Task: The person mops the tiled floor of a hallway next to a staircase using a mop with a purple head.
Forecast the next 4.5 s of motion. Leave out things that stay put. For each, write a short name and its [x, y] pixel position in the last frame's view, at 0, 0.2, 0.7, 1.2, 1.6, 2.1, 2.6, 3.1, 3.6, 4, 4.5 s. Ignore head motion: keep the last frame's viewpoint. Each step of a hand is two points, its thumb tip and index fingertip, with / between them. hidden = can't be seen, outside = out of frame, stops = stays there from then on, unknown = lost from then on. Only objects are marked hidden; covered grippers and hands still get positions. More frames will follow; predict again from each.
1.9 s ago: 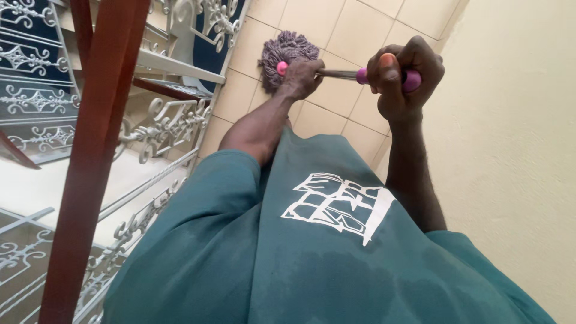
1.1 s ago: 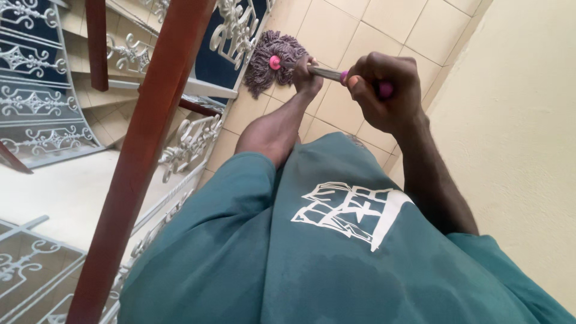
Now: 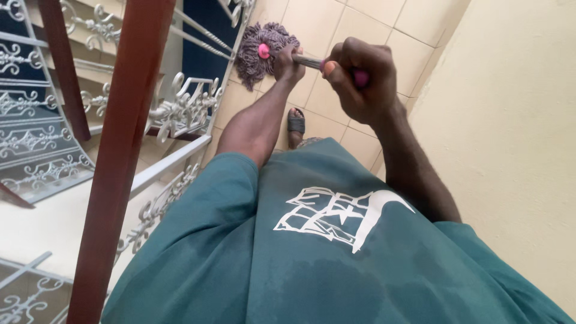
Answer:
mop with purple string head: [266, 52] [259, 36] [263, 49] [261, 70] [263, 73] [315, 60] [365, 56] [309, 82] [289, 95] [284, 103] [320, 64]
left hand: [302, 48]/[298, 55] [296, 38]/[290, 44] [303, 60]/[301, 55] [303, 68]/[301, 63] [302, 69]/[305, 67] [348, 65]/[347, 61] [357, 82]/[357, 80] [328, 78]/[327, 71] [317, 93]/[315, 88] [318, 95]/[311, 91] [364, 59]/[362, 62]
right hand: [329, 59]/[352, 75] [307, 66]/[323, 78] [345, 27]/[343, 55] [332, 13]/[335, 50] [335, 16]/[347, 51] [407, 24]/[411, 61] [436, 54]/[438, 82] [425, 76]/[429, 89] [383, 91]/[397, 104] [392, 85]/[414, 96] [501, 53]/[510, 80]

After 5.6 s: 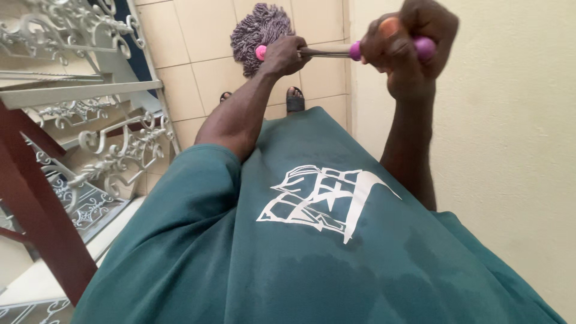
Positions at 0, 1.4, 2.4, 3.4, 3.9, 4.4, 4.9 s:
mop with purple string head: [262, 50] [292, 32] [318, 46] [323, 2] outside [319, 2] [284, 42]
left hand: [311, 55]/[303, 54] [336, 52]/[324, 55] [308, 39]/[311, 37] [327, 54]/[330, 47] [327, 7]/[321, 5] [335, 35]/[327, 30] [316, 49]/[314, 40]
right hand: [398, 34]/[398, 48] [357, 44]/[357, 86] [340, 61]/[351, 80] [323, 2]/[343, 26] outside [373, 7]/[393, 9] [381, 18]/[406, 24]

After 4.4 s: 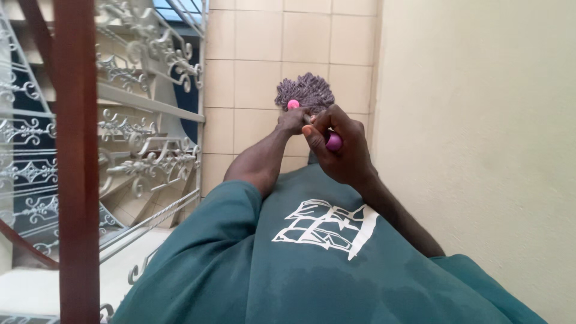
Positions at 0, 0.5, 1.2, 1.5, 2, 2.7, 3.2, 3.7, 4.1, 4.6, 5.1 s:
mop with purple string head: [295, 103] [262, 125] [275, 118] [307, 107] [301, 114] [222, 134] [226, 104] [214, 84] [219, 123] [268, 100] [309, 103]
left hand: [316, 123]/[311, 118] [298, 131]/[299, 123] [325, 124]/[324, 123] [356, 118]/[351, 119] [347, 132]/[343, 131] [275, 136]/[268, 138] [274, 105]/[270, 116] [269, 95]/[266, 99] [272, 116]/[268, 123] [312, 104]/[305, 108] [343, 121]/[338, 121]
right hand: [305, 129]/[320, 133] [314, 136]/[335, 143] [377, 113]/[391, 137] [407, 123]/[416, 149] [444, 125]/[445, 146] [293, 143]/[312, 152] [264, 107]/[284, 121] [284, 92]/[290, 108] [288, 98]/[306, 110] [328, 110]/[346, 128] [409, 118]/[414, 139]

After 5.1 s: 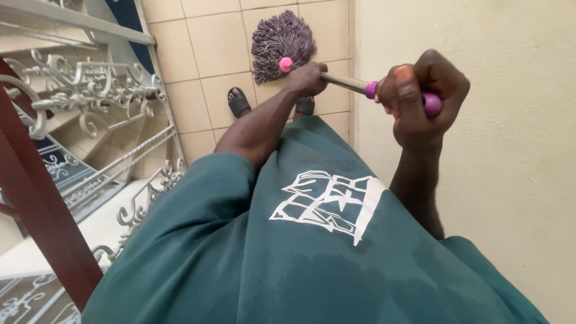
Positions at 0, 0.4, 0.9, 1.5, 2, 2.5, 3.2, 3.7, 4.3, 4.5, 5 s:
mop with purple string head: [286, 63] [243, 43] [228, 17] [270, 12] outside outside [321, 48] outside [261, 48] [254, 78] [233, 96]
left hand: [329, 77]/[323, 78] [295, 63]/[290, 63] [299, 40]/[293, 45] [331, 47]/[323, 50] [311, 19]/[308, 17] [325, 21]/[311, 9] [350, 61]/[346, 59] [316, 15]/[315, 7] [327, 44]/[318, 42] [313, 66]/[305, 65] [281, 75]/[280, 77]
right hand: [404, 71]/[411, 95] [362, 77]/[370, 99] [360, 52]/[368, 80] [379, 25]/[380, 59] [362, 40]/[364, 57] [339, 30]/[341, 52] [437, 14]/[436, 48] [347, 11]/[356, 31] outside [393, 13]/[389, 31] [324, 66]/[322, 77]

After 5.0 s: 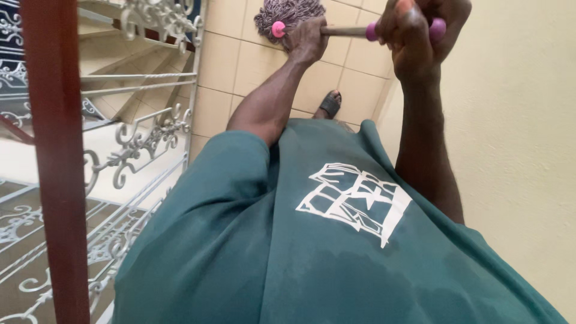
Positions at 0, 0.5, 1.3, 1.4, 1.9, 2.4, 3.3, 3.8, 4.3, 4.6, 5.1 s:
mop with purple string head: [280, 28] [220, 58] [212, 5] [216, 13] [207, 65] [208, 90] [292, 47] [319, 28] [308, 34] [323, 35] [374, 32]
left hand: [327, 27]/[325, 30] [277, 54]/[271, 48] [274, 19]/[272, 19] [278, 24]/[275, 27] [268, 67]/[263, 68] [265, 79]/[260, 82] [347, 48]/[342, 51] [342, 58]/[335, 60] [334, 51]/[330, 52] [347, 52]/[345, 57] [376, 68]/[377, 70]
right hand: [418, 4]/[406, 21] [332, 31]/[333, 36] [299, 26]/[322, 43] [309, 29]/[327, 45] [286, 68]/[315, 70] [284, 83]/[312, 78] [412, 22]/[428, 48] [436, 15]/[444, 36] [432, 22]/[445, 41] [460, 33]/[474, 53] [482, 34]/[487, 58]

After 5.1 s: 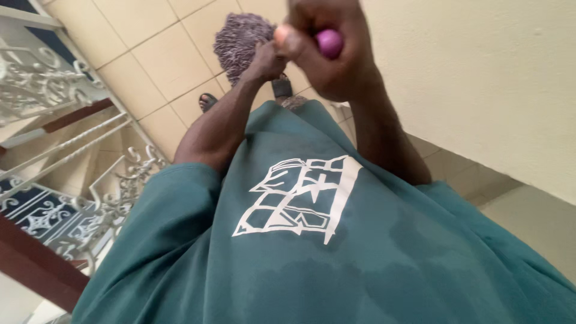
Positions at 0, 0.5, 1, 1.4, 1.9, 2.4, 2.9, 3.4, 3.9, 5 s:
mop with purple string head: [248, 47] [220, 47] [190, 50] [228, 25] outside outside outside [208, 16] [188, 61] [163, 70]
left hand: [290, 54]/[294, 54] [261, 43]/[261, 43] [244, 42]/[239, 40] [286, 20]/[283, 21] [276, 4]/[275, 6] outside [294, 12]/[289, 10] [269, 13]/[265, 14] [249, 41]/[245, 37] [225, 33]/[225, 40]
right hand: [291, 34]/[312, 48] [305, 36]/[318, 48] [290, 25]/[318, 37] outside/[358, 19] outside outside outside outside outside/[281, 20] [201, 55]/[229, 53]

